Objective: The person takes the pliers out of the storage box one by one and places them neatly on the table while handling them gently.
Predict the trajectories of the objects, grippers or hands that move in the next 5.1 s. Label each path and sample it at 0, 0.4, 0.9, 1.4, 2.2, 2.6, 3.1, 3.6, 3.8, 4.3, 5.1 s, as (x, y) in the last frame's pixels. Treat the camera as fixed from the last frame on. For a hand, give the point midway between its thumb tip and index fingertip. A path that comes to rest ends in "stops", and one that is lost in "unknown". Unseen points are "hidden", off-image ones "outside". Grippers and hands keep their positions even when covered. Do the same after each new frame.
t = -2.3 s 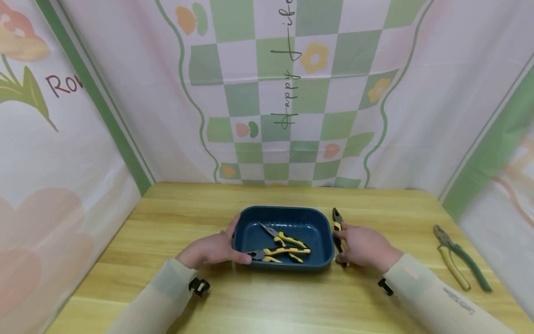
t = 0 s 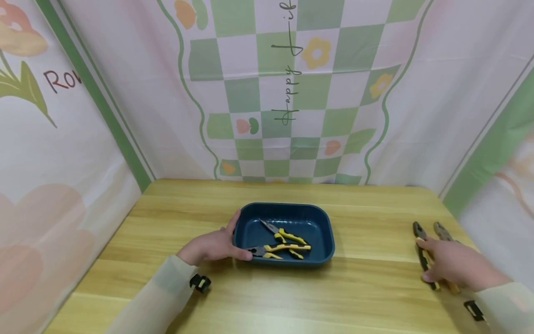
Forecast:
yellow-handled pliers with dark jaws: (426, 252) (431, 254) (424, 242) stops
right hand: (428, 257) (428, 258) (426, 242) (385, 210) (319, 207) (304, 224) (301, 231) (299, 234) (298, 236) (300, 245) (305, 247)

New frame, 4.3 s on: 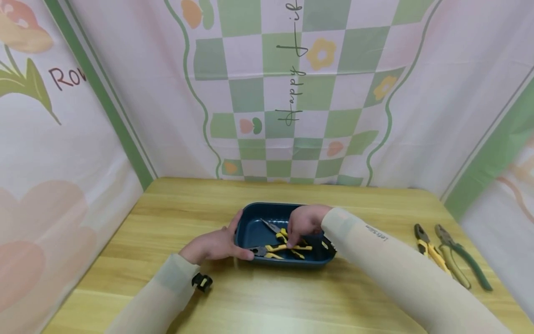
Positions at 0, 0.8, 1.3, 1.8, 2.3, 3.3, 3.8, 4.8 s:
yellow and black combination pliers: (276, 250) (277, 249) (280, 240) (285, 216) (313, 196) (359, 229) (361, 241) (361, 245)
right hand: (302, 245) (307, 248) (310, 239) (315, 222) (338, 211) (387, 242) (384, 254) (368, 254)

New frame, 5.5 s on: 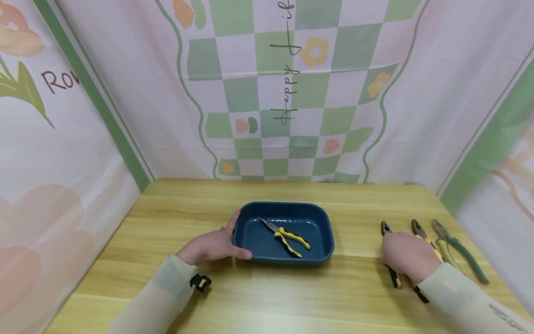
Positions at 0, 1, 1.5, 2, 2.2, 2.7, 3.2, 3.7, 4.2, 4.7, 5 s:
yellow and black needle-nose pliers: (283, 235) (283, 235) (283, 235) (283, 235) (283, 235) (283, 235) (282, 234) (283, 232) (279, 224) (287, 203) (310, 191)

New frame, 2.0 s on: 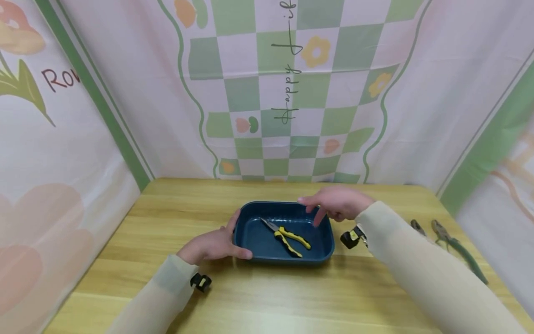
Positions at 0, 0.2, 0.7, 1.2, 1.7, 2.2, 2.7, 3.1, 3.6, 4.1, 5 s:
yellow and black needle-nose pliers: (283, 234) (283, 234) (283, 234) (283, 234) (283, 232) (280, 224) (288, 203) (311, 191) (339, 197) (352, 226) (353, 237)
right hand: (314, 208) (303, 218) (302, 234) (305, 236) (305, 233) (305, 227) (311, 213) (328, 203) (354, 204) (372, 235) unknown

